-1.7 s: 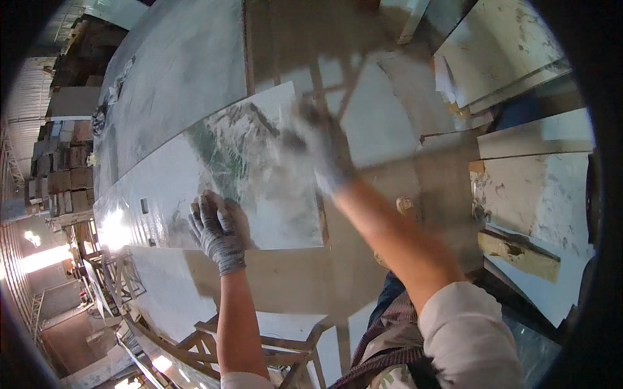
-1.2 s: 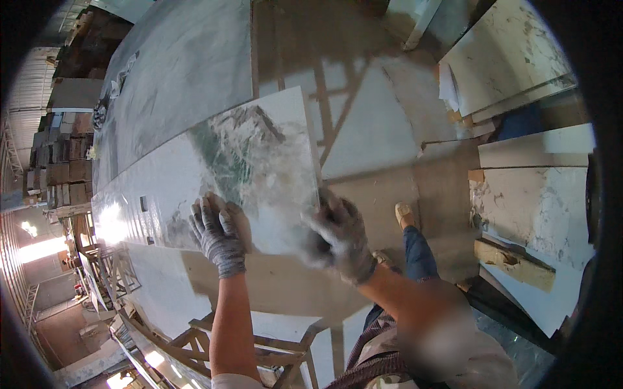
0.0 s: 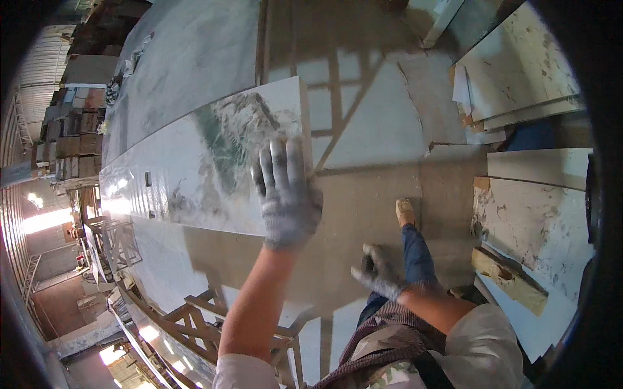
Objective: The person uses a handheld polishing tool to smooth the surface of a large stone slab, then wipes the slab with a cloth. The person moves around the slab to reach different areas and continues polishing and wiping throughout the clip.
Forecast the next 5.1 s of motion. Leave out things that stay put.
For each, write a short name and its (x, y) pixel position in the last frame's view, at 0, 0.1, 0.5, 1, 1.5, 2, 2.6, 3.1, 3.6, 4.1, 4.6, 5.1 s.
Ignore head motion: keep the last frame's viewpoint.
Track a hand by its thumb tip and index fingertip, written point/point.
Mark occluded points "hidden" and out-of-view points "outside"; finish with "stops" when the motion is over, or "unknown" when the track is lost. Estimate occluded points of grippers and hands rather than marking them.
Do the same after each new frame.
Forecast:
round grey polishing pad: (367, 264) (372, 225) (365, 255) (327, 270) (237, 194) (228, 187) stops
thin metal scraper blade: hidden hidden hidden hidden (128, 178) (134, 173) (143, 212) (186, 231) (330, 273) (320, 246) (316, 224) (347, 209)
left hand: (315, 180)/(292, 143) (316, 215)/(295, 179) (320, 296)/(315, 294) (290, 274)/(289, 276) (173, 207)/(166, 207) (162, 175)/(152, 172) (168, 220)/(166, 216) (264, 271)/(256, 268) (366, 266)/(363, 261) (341, 232)/(351, 231) (335, 223)/(343, 220) (372, 229)/(368, 224)
right hand: (360, 261)/(362, 261) (370, 221)/(367, 216) (376, 244)/(363, 239) (340, 276)/(332, 242) (272, 204)/(255, 163) (297, 124)/(305, 118) (294, 113)/(302, 114) (284, 132)/(283, 133) (364, 224)/(372, 229) (341, 200)/(349, 208) (336, 200)/(339, 204) (355, 203)/(362, 206)

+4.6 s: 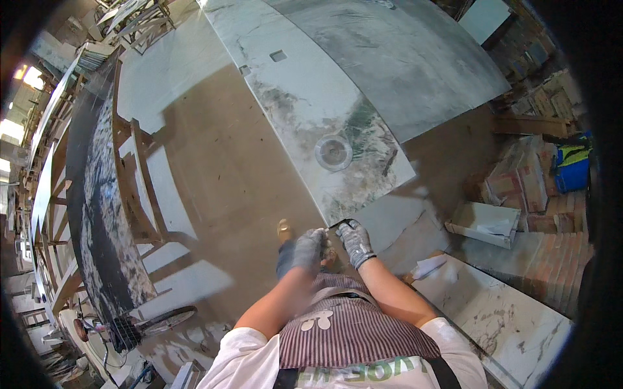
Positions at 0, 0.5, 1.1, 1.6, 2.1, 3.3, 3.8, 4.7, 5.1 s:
thin metal scraper blade: (337, 225) (351, 237) hidden hidden hidden hidden hidden (419, 179) (416, 182)
left hand: (323, 230)/(327, 234) (322, 255)/(323, 250) (307, 178)/(291, 166) (353, 228)/(332, 213) (364, 234)/(367, 211) (359, 209)/(375, 187) (263, 199)/(264, 175) (322, 169)/(327, 148) (322, 169)/(326, 148)
right hand: (341, 223)/(337, 226) (340, 236)/(340, 241) (378, 248)/(374, 253) (380, 278)/(377, 279) (377, 285)/(374, 285) (372, 288)/(364, 282) (391, 221)/(383, 219) (396, 184)/(398, 182) (391, 187)/(392, 187)

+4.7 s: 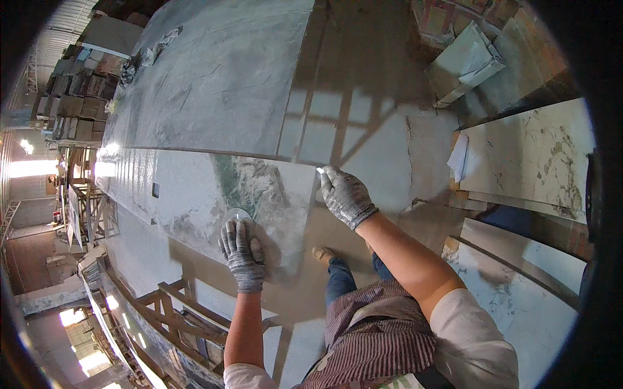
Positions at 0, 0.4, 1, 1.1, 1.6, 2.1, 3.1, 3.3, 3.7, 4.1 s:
thin metal scraper blade: (318, 170) (316, 180) (310, 221) (309, 225) (304, 251) (299, 272) hidden hidden (311, 285) (309, 275)
left hand: (254, 240)/(241, 223) (254, 241)/(240, 223) (253, 235)/(241, 217) (254, 234)/(242, 216) (255, 232)/(242, 215) (255, 231)/(242, 214) (328, 186)/(329, 167) (329, 246)/(329, 231) (301, 295)/(301, 286) (269, 264)/(280, 258)
right hand: (321, 179)/(324, 171) (319, 189)/(322, 185) (311, 231)/(315, 228) (310, 236)/(314, 233) (305, 259)/(309, 258) (301, 284)/(303, 281) (363, 300)/(364, 297) (371, 291)/(370, 289) (323, 289)/(319, 282) (317, 282)/(311, 275)

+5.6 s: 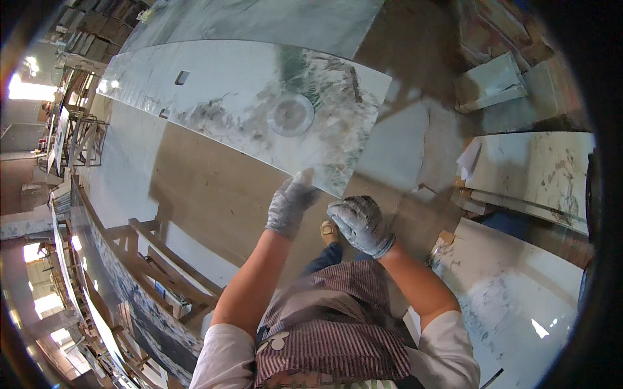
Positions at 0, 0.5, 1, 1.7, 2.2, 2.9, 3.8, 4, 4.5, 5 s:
thin metal scraper blade: (336, 202) (354, 215) (356, 193) (351, 189) (361, 186) (375, 237) (243, 149) (231, 140) (230, 138) (260, 153)
left hand: (302, 172)/(311, 172) (303, 176)/(315, 174) (300, 165)/(316, 161) (300, 164)/(314, 158) (300, 165)/(315, 158) (346, 206)/(340, 200) (249, 159)/(252, 157) (235, 146)/(237, 144) (233, 146)/(233, 147) (263, 160)/(262, 161)
right hand: (340, 217)/(333, 211) (358, 220)/(355, 215) (359, 198)/(354, 196) (352, 196)/(351, 192) (362, 192)/(363, 191) (381, 237)/(381, 235) (359, 103)/(354, 102) (359, 101)/(353, 100) (360, 103)/(354, 101) (352, 103)/(347, 101)

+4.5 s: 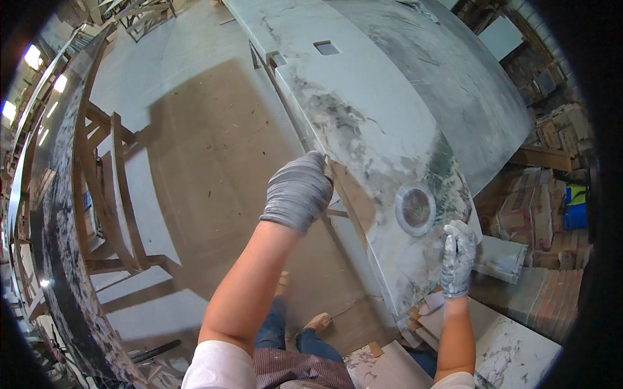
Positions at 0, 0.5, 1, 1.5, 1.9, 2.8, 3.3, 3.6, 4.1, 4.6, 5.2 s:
thin metal scraper blade: (325, 159) (343, 204) (360, 250) (378, 298) (393, 328) (425, 238) (431, 233) (434, 230) (440, 224) (311, 87) (309, 83)
left hand: (325, 171)/(316, 167) (345, 216)/(334, 211) (361, 266)/(350, 255) (377, 314)/(373, 303) (389, 341)/(386, 333) (353, 164)/(351, 134) (304, 97)/(282, 83) (391, 248)/(357, 210) (318, 113)/(288, 101) (300, 110)/(311, 114) (312, 116)/(321, 119)
right hand: (451, 236)/(447, 230) (448, 233)/(445, 227) (446, 231)/(443, 225) (444, 229)/(443, 224) (413, 297)/(414, 284) (445, 235)/(443, 228) (453, 197)/(451, 193) (451, 198)/(450, 197) (441, 202)/(441, 198) (315, 95)/(318, 89) (318, 89)/(316, 81)

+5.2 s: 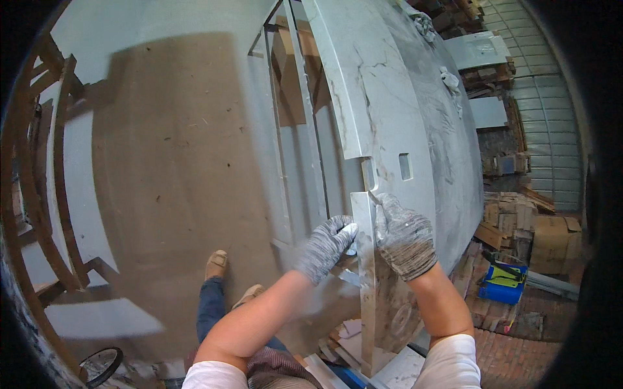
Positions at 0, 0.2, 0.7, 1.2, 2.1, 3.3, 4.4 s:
round grey polishing pad: (401, 317) (401, 317) (401, 317) (401, 317) hidden (393, 315) (404, 176)
left hand: (354, 226)/(357, 228) (354, 225)/(357, 227) (359, 227)/(363, 234) (361, 225)/(365, 230) (356, 223)/(360, 225) (361, 232)/(373, 205) (343, 78)/(324, 48)
right hand: (382, 216)/(381, 202) (380, 219)/(377, 201) (382, 226)/(381, 207) (384, 233)/(381, 214) (383, 297)/(384, 273) (405, 306)/(412, 297) (407, 173)/(418, 168)

